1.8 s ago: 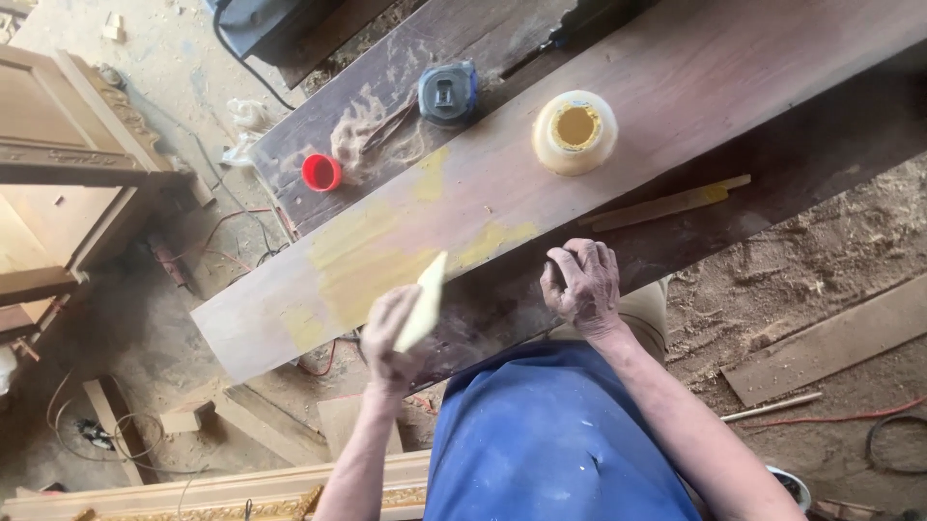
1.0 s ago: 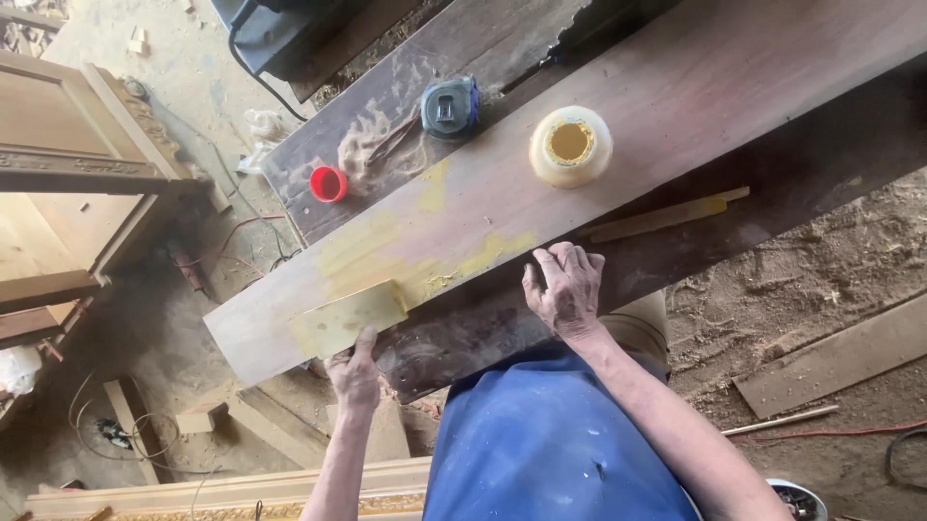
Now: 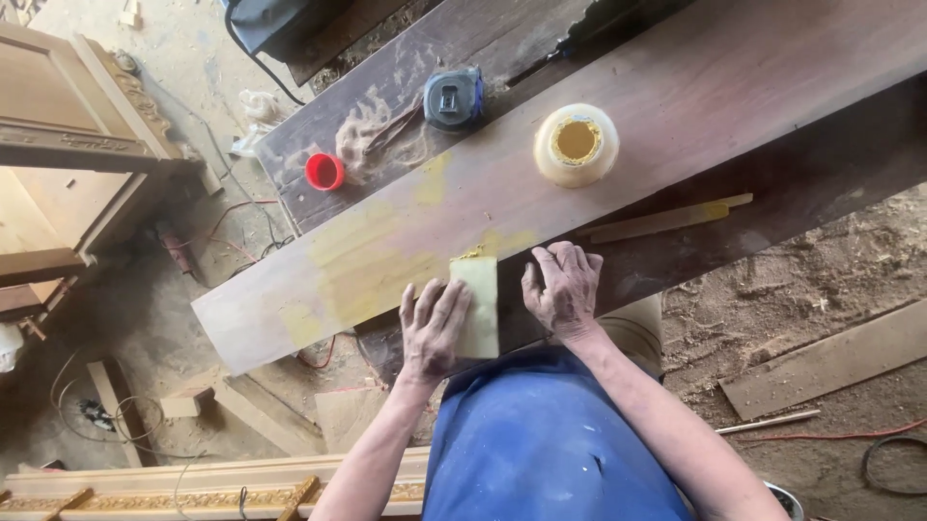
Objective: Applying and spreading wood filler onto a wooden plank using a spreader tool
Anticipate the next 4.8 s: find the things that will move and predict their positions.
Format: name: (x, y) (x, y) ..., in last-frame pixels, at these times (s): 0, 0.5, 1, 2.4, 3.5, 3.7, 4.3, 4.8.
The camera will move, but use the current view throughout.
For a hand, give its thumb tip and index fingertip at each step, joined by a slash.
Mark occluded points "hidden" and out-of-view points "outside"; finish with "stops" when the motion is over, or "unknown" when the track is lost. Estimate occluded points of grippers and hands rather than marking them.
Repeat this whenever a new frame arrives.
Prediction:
pale yellow plastic spreader: (474, 307) (478, 273) (458, 275) (471, 255) (374, 288) stops
white bottle of yellow wood filler: (575, 145) (575, 145) (575, 145) (575, 145) (868, 278) (826, 289) (721, 291) (628, 286)
flat filler-tipped scooping stick: (660, 221) (660, 221) (660, 221) (660, 221) (674, 219) (675, 218) (673, 304) (611, 289)
left hand: (480, 333)/(470, 291) (475, 286)/(480, 254) (463, 264)/(465, 261) (486, 271)/(483, 271) (647, 242)/(649, 232) (644, 238)/(640, 236) (622, 313)/(624, 310) (606, 306)/(606, 303)
right hand: (532, 266)/(534, 252) (532, 265)/(534, 251) (529, 267)/(529, 252) (615, 264)/(612, 249) (788, 282)/outside (766, 294)/(892, 258) (674, 312)/(768, 255) (618, 316)/(649, 255)

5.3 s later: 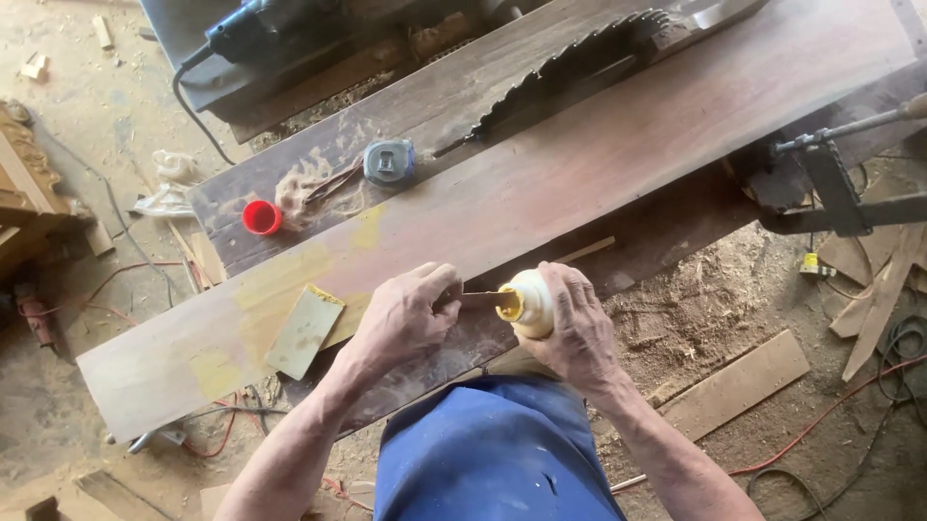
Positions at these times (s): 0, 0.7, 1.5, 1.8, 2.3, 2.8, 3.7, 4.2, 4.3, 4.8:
pale yellow plastic spreader: (304, 331) (304, 331) (304, 331) (304, 331) (304, 331) (304, 331) (304, 331) (303, 319) (297, 314) (481, 220)
white bottle of yellow wood filler: (530, 302) (519, 267) (625, 140) (638, 123) (639, 125) (643, 124) (656, 206) (685, 208) stops
flat filler-tipped scooping stick: (481, 300) (466, 269) (482, 205) (491, 222) (489, 237) (505, 270) (658, 201) (706, 197) stops
left hand: (458, 309)/(453, 293) (455, 299)/(449, 275) (472, 248)/(474, 233) (491, 269)/(489, 244) (490, 290)/(485, 263) (505, 301)/(497, 294) (608, 241)/(593, 198) (302, 333)/(298, 361) (300, 334)/(299, 348) (486, 216)/(477, 210)
right hand: (522, 328)/(543, 266) (490, 300)/(543, 228) (605, 182)/(644, 95) (616, 161)/(663, 76) (620, 166)/(659, 85) (622, 164)/(658, 82) (664, 246)/(653, 179) (674, 245)/(704, 176) (693, 240)/(717, 175) (686, 100)/(689, 85)

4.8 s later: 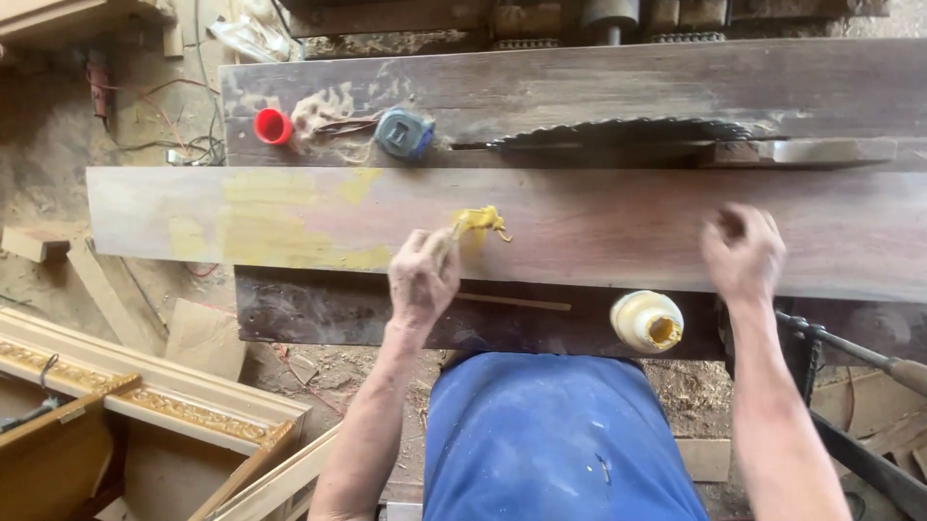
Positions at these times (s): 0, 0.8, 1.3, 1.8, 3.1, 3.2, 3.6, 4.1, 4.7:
pale yellow plastic spreader: (446, 243) (499, 224) (442, 215) (532, 213) (522, 198) (558, 213) (512, 245) (555, 246) (541, 307)
left hand: (452, 242)/(449, 232) (493, 232)/(498, 240) (441, 220)/(441, 203) (516, 228)/(517, 215) (529, 219)/(517, 196) (542, 238)/(546, 213) (501, 270)/(505, 261) (541, 265)/(550, 249) (526, 324)/(536, 303)
right hand: (709, 227)/(723, 213) (688, 207)/(720, 191) (688, 206)/(718, 198) (689, 208)/(717, 204) (687, 209)/(717, 201) (686, 207)/(715, 202) (685, 208)/(716, 199) (687, 209)/(719, 196) (688, 210)/(722, 186)

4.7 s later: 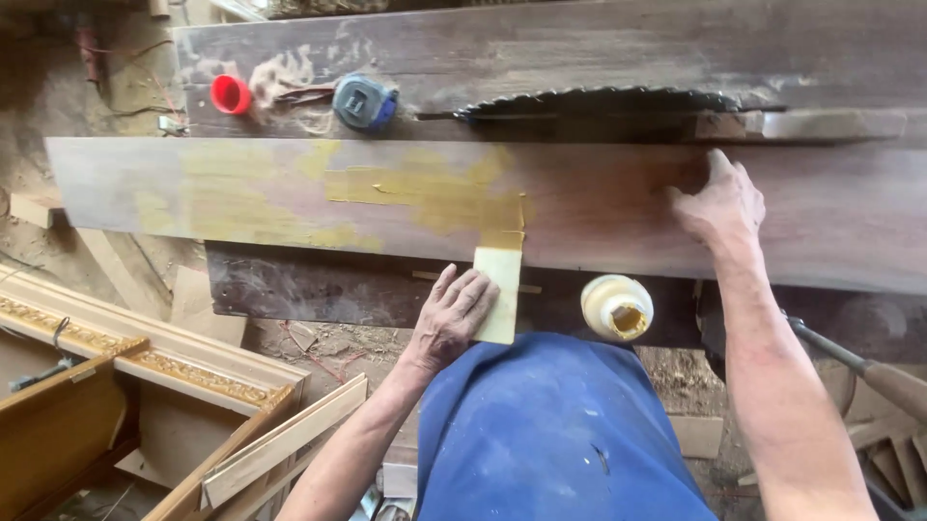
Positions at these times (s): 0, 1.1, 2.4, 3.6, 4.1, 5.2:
pale yellow plastic spreader: (497, 289) (472, 278) (343, 210) (453, 192) (372, 184) (427, 165)
left hand: (483, 307)/(495, 284) (458, 295)/(455, 271) (363, 229)/(351, 215) (444, 200)/(439, 187) (387, 203)/(364, 176) (419, 191)/(419, 165)
right hand: (665, 186)/(706, 160) (685, 273)/(660, 194) (686, 278)/(657, 193) (685, 280)/(665, 195) (690, 273)/(658, 194) (688, 279)/(663, 203)

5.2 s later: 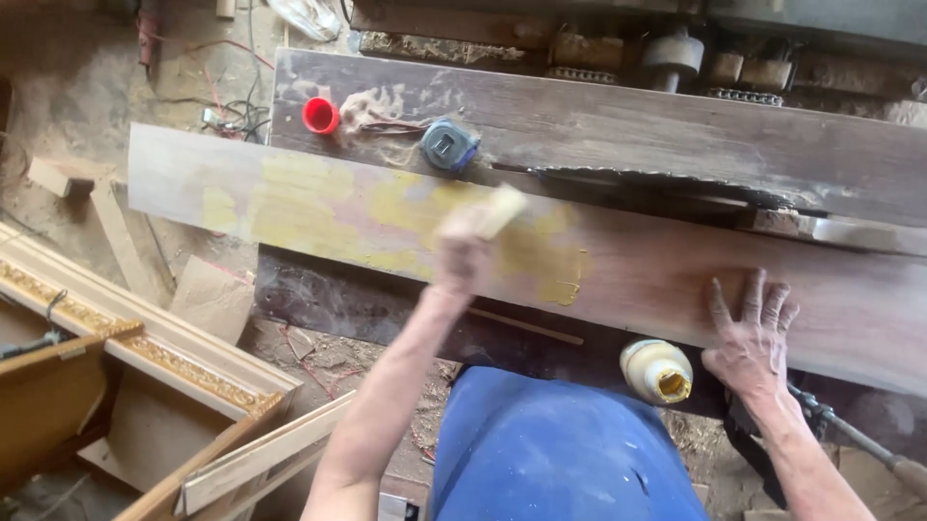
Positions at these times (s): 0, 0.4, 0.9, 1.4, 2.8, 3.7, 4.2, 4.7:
pale yellow plastic spreader: (497, 213) (453, 234) (383, 265) (340, 268) (341, 242) (366, 229) (289, 187) (374, 225)
long pinkish wooden plank: (575, 260) (541, 252) (503, 250) hidden (358, 223) stops
left hand: (485, 235)/(490, 211) (439, 258)/(450, 228) (388, 277)/(382, 267) (346, 276)/(341, 277) (350, 247)/(349, 249) (369, 239)/(355, 219) (301, 204)/(299, 193) (364, 228)/(372, 212)
right hand: (722, 351)/(710, 278) (673, 331)/(632, 309) (869, 273)/outside unknown

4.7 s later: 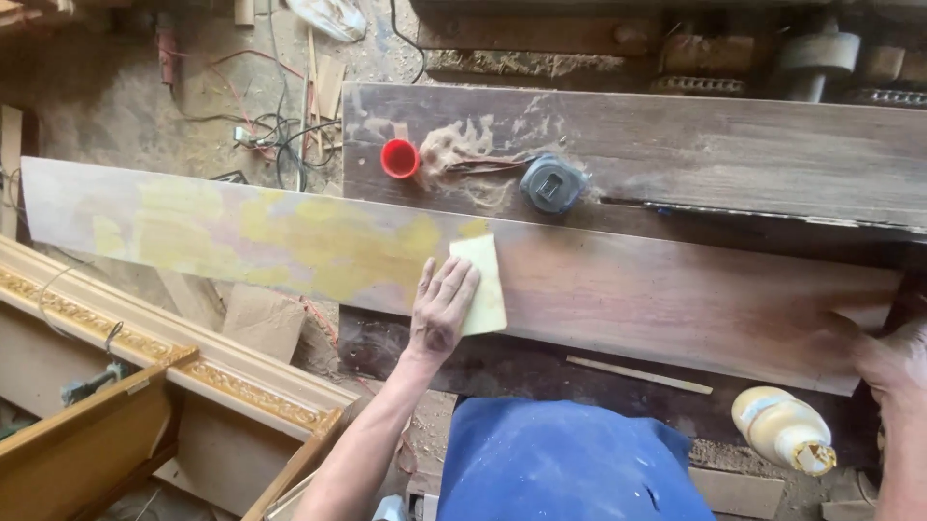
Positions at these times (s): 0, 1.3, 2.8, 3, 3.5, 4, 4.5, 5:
pale yellow plastic spreader: (478, 284) (489, 275) (539, 335) (583, 354) (539, 319) (525, 307) (541, 327) (508, 317)
white bottle of yellow wood filler: (781, 428) (781, 428) (781, 428) (781, 428) (781, 428) (784, 425) (752, 437) (695, 461)
flat filler-tipped scooping stick: (815, 457) (815, 457) (815, 457) (815, 457) (815, 457) (796, 441) (764, 444) (660, 459)
left hand: (468, 288)/(476, 270) (472, 285)/(479, 265) (508, 331)/(528, 308) (546, 350)/(563, 328) (519, 335)/(511, 347) (515, 298)/(521, 300) (507, 329)/(522, 312) (548, 411)/(553, 383)
right hand: (825, 311)/(899, 272) (824, 311)/(887, 284) (833, 322)/outside (834, 323)/outside (890, 423)/(905, 387) (736, 428)/(829, 410) (706, 440)/(797, 429) (651, 461)/(742, 462)

